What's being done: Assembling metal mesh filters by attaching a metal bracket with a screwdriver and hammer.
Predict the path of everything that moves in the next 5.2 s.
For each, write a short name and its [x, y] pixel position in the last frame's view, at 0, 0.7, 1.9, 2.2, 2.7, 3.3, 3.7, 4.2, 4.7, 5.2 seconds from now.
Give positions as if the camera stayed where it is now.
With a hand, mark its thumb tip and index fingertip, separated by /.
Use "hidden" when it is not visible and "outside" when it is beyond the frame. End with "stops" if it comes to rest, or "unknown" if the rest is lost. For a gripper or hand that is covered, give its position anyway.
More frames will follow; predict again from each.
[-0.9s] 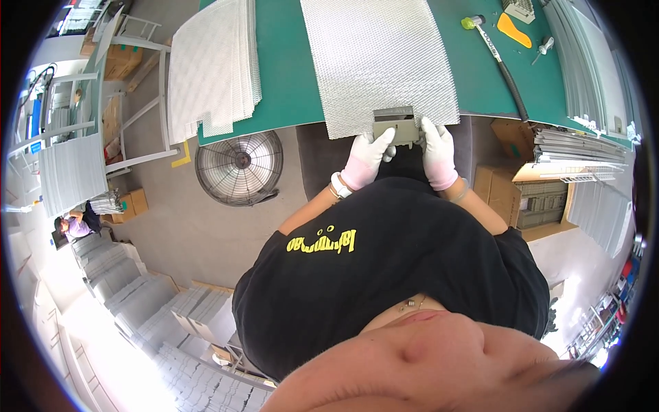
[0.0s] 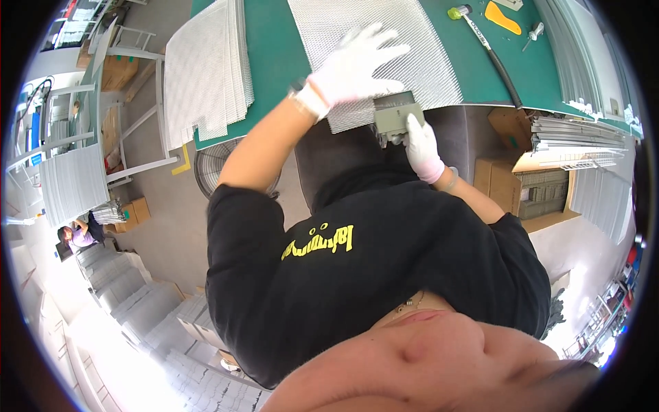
silver metal mesh sheet: [373, 46] [386, 65] [384, 5] [384, 5] [384, 5] [384, 5] [377, 34] outside outside [377, 0]
olive-gray latch bracket: [398, 117] [433, 130] [387, 45] [387, 45] [387, 45] [387, 45] [362, 91] [358, 39] [375, 38] [376, 44]
long bendable aluminum frame strip: hidden hidden hidden [558, 152] [385, 125] [448, 146] [442, 156] stops
left hand: [399, 89]/[408, 64] [428, 118]/[436, 87] [406, 101]/[421, 80] [424, 152]/[432, 145] [227, 103]/[262, 98] [315, 126]/[297, 109] [392, 112]/[410, 113] [398, 36]/[420, 41] [424, 36]/[434, 36] [434, 44]/[441, 41]
right hand: [410, 116]/[394, 119] [445, 121]/[433, 122] [544, 164]/[537, 163] [501, 154]/[496, 142] [549, 150]/[542, 140] outside [433, 93]/[425, 72] [456, 109]/[454, 83] [454, 117]/[449, 90] [447, 125]/[453, 95]

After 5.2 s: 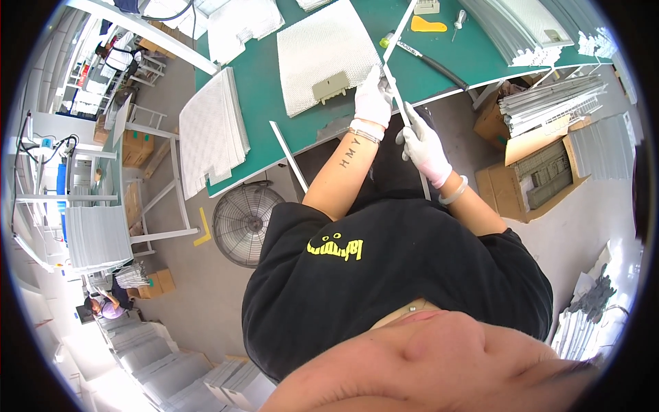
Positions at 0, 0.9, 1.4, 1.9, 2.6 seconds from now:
silver metal mesh sheet: [327, 54] [313, 63] [314, 35] outside [274, 15]
olive-gray latch bracket: [331, 87] [329, 91] [334, 85] [251, 49] [307, 77]
long bendable aluminum frame strip: [418, 161] [427, 145] [424, 125] [367, 54] [366, 13]
left hand: [377, 71]/[383, 67] [287, 115]/[285, 102] [281, 120]/[237, 102] [182, 96]/[186, 97] [270, 102]/[262, 94]
right hand: [407, 131]/[406, 106] [369, 69]/[372, 69] [395, 61]/[390, 58] outside/[347, 3] [355, 48]/[349, 37]

